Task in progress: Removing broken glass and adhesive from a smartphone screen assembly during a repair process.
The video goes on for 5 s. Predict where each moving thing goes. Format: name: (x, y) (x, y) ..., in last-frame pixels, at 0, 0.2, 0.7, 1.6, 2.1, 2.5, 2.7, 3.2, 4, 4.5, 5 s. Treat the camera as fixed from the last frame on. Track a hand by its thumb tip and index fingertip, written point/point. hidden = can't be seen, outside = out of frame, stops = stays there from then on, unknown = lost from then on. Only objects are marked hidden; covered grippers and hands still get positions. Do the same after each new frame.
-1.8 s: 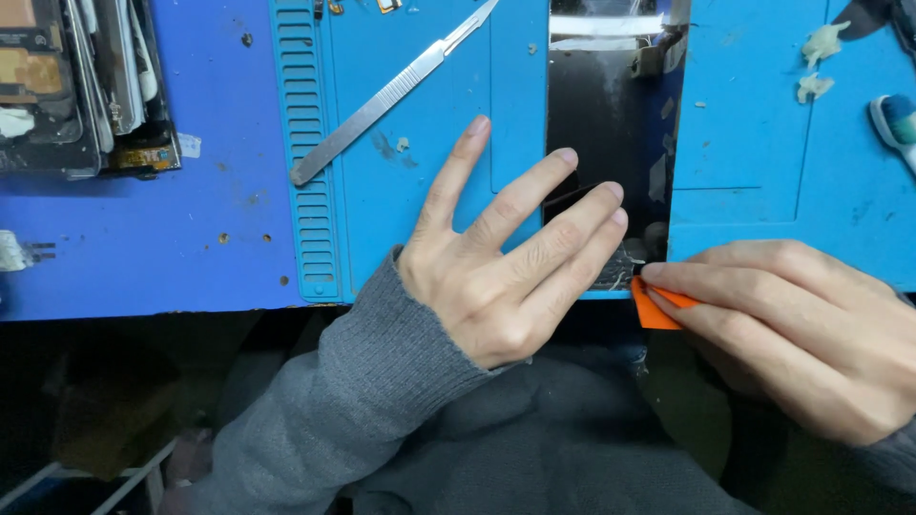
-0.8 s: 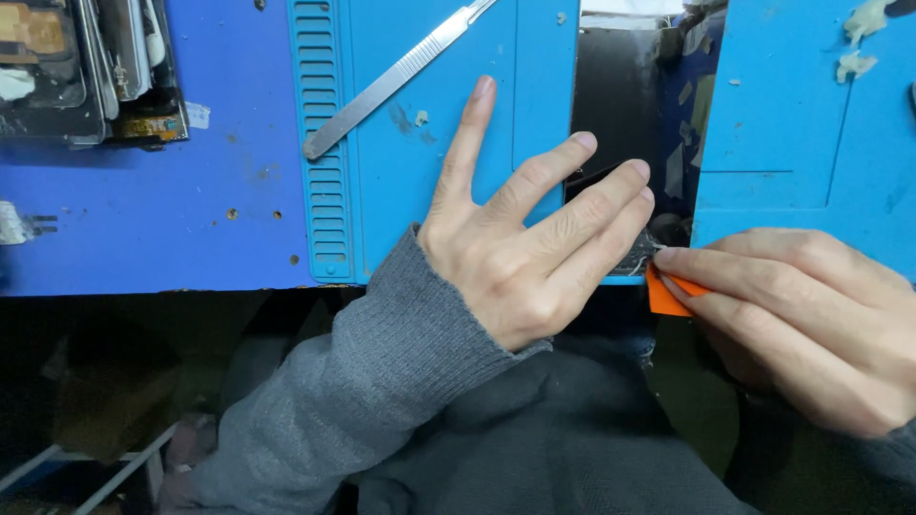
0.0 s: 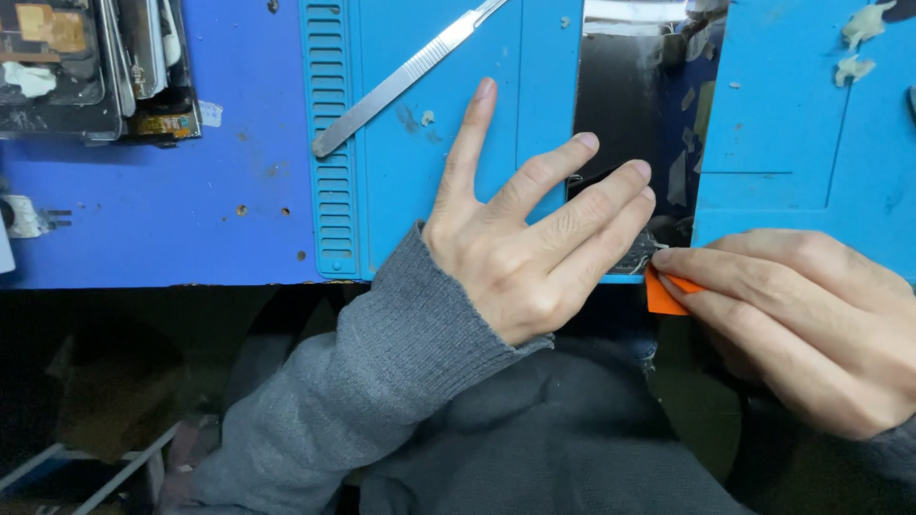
orange plastic card: (681, 290) (688, 290) (688, 294) (730, 296) (700, 294) (698, 297) (713, 297) (700, 297) (682, 293) (687, 290) (694, 284)
left hand: (648, 190)/(648, 196) (645, 200)/(651, 198) (642, 195)/(649, 200) (644, 198)/(657, 194) (645, 197)/(659, 194) (649, 201)/(658, 199) (651, 200)/(659, 197) (643, 194)/(658, 196) (647, 200)/(654, 201) (646, 207)/(656, 204) (643, 208)/(653, 204)
right hand: (705, 337)/(687, 280) (704, 335)/(677, 279) (699, 338)/(682, 278) (759, 311)/(713, 258) (705, 345)/(688, 286) (702, 337)/(689, 284) (707, 336)/(691, 279) (698, 331)/(689, 286) (684, 328)/(674, 287) (697, 332)/(674, 278) (695, 322)/(679, 278)

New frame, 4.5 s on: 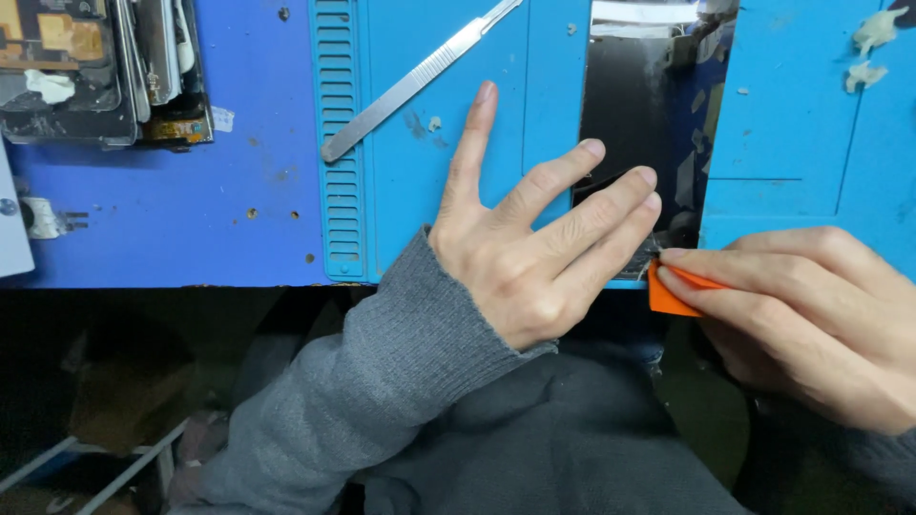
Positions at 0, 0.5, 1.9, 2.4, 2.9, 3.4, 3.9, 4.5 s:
orange plastic card: (688, 290) (693, 285) (688, 298) (686, 301) (696, 306) (705, 310) (696, 306) (672, 304)
right hand: (699, 333)/(675, 278) (696, 323)/(680, 278) (686, 325)/(670, 282) (695, 344)/(668, 282) (694, 348)/(677, 287) (695, 331)/(685, 291) (691, 337)/(676, 286) (677, 335)/(682, 293)

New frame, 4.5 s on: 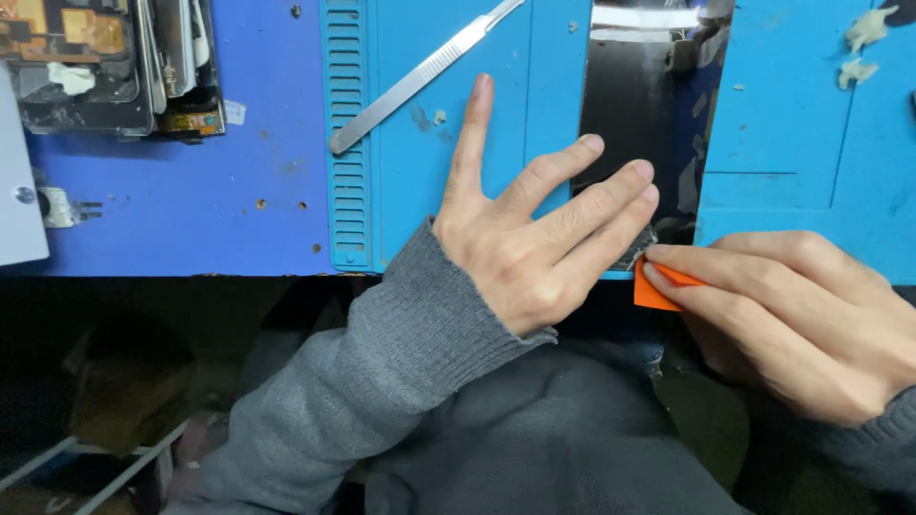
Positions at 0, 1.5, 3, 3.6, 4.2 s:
black smartphone screen panel: (647, 123) (647, 123) outside (595, 47) (578, 125)
orange plastic card: (673, 285) outside outside outside hidden
left hand: (647, 197)/(656, 196) (717, 62)/(785, 55) (908, 290)/(807, 201) outside (770, 9)/outside
right hand: (680, 322)/(684, 282) outside outside (878, 57)/(831, 27) (870, 50)/(805, 150)

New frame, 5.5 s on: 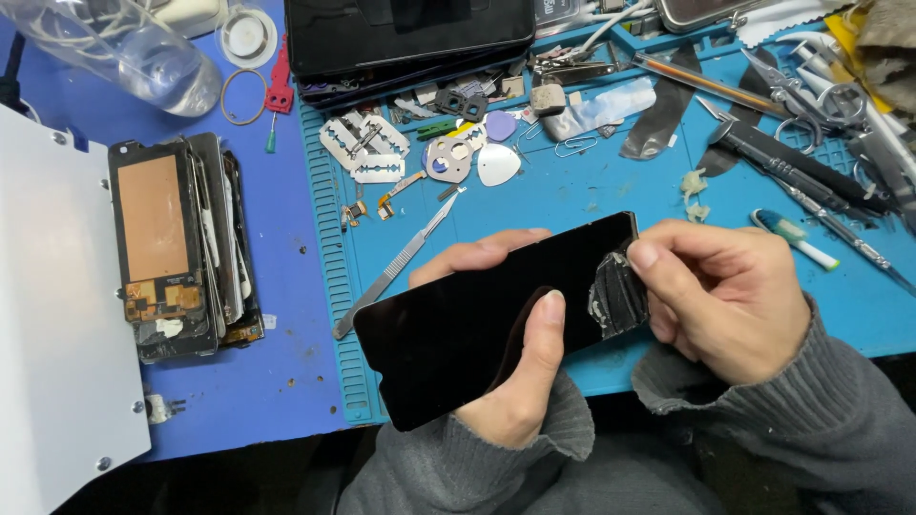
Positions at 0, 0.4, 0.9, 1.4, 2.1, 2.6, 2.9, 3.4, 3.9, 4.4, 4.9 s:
black smartphone screen panel: (501, 318) (509, 324) (508, 323) (507, 326) (520, 329) (514, 300) (520, 318) (517, 316) (574, 133) (435, 228) (435, 232)
left hand: (550, 300)/(491, 260) (558, 305)/(499, 264) (557, 303)/(496, 268) (559, 310)/(492, 273) (575, 316)/(510, 285) (561, 291)/(505, 238) (567, 298)/(504, 254) (557, 296)/(496, 252) (491, 285)/(410, 206) (430, 220)/(528, 193) (536, 251)/(526, 191)
right hand: (640, 246)/(638, 288) (644, 237)/(658, 302) (637, 244)/(635, 288) (642, 251)/(640, 284) (640, 259)/(634, 271) (634, 226)/(657, 284) (633, 257)/(645, 277) (640, 268)/(638, 276) (693, 235)/(681, 212) (613, 288)/(595, 254) (568, 262)/(576, 267)

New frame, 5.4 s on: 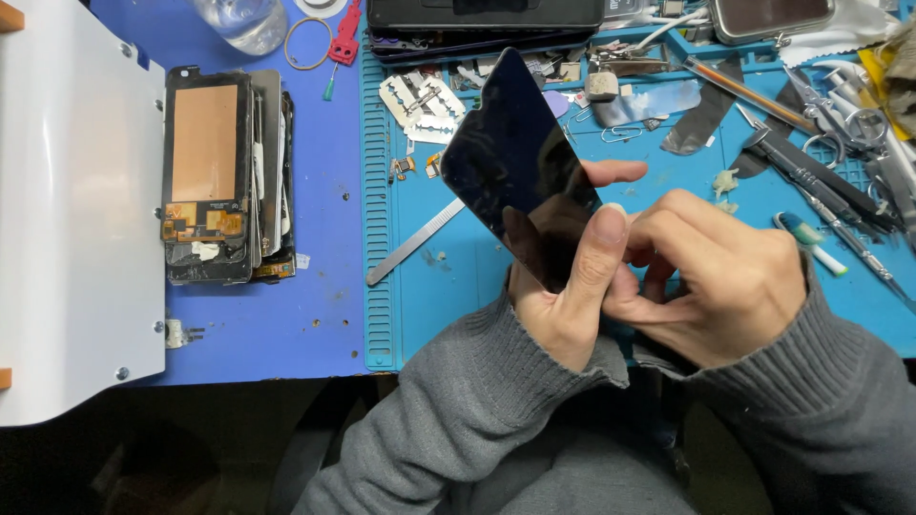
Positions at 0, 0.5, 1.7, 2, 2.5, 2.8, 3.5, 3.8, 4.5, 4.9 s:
black smartphone screen panel: (530, 180) (521, 192) (518, 196) (514, 202) (517, 192) (514, 197) (525, 240) (538, 242) (521, 225) (486, 206)
left hand: (616, 217)/(632, 175) (587, 216)/(600, 190) (605, 230)/(599, 232) (612, 246)/(614, 240) (593, 235)/(601, 189) (584, 231)/(598, 191) (621, 267)/(554, 204) (635, 262)/(617, 248) (629, 264)/(595, 194) (537, 220)/(563, 182)
right hand: (611, 245)/(631, 253) (644, 268)/(636, 274) (618, 272)/(616, 253) (631, 264)/(639, 253) (641, 271)/(634, 270) (665, 255)/(636, 254) (631, 270)/(667, 197) (625, 285)/(662, 188) (632, 268)/(677, 205) (695, 244)/(708, 212)

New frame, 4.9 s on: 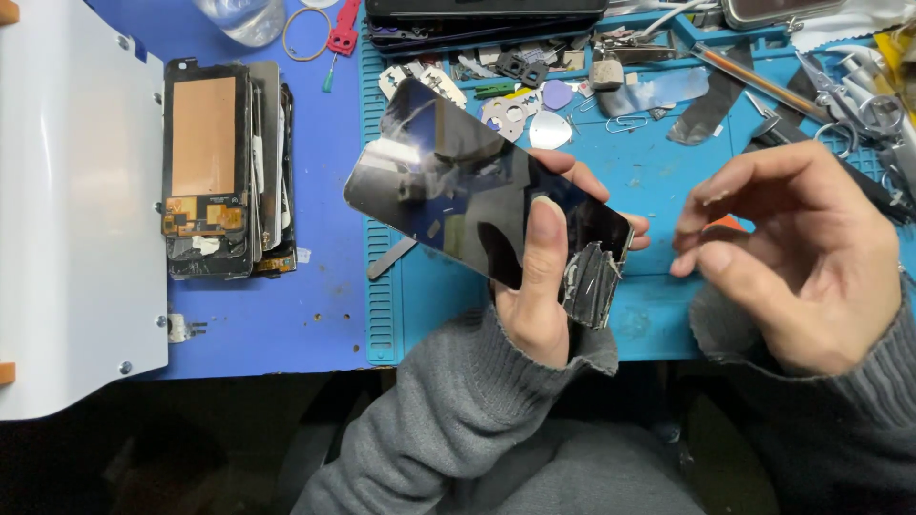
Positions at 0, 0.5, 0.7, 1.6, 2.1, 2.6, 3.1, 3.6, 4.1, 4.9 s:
black smartphone screen panel: (490, 197) (491, 212) (467, 217) (469, 224) (485, 229) (476, 221) (469, 228) (484, 232) (492, 240) (535, 219)
left hand: (542, 211)/(569, 172) (529, 218)/(568, 182) (516, 225)/(554, 192) (556, 239)/(542, 188) (594, 252)/(549, 192) (576, 243)/(551, 200) (487, 233)/(537, 197) (505, 279)/(581, 207) (529, 317)/(602, 220) (528, 296)/(623, 236)
right hand: (705, 235)/(719, 203) (700, 249)/(698, 225) (721, 202)/(701, 174) (603, 269)/(593, 243) (581, 260)/(620, 274) (613, 274)/(616, 279) (700, 238)/(714, 291) (762, 218)/(731, 171) (771, 205)/(739, 205) (595, 333)/(581, 268)

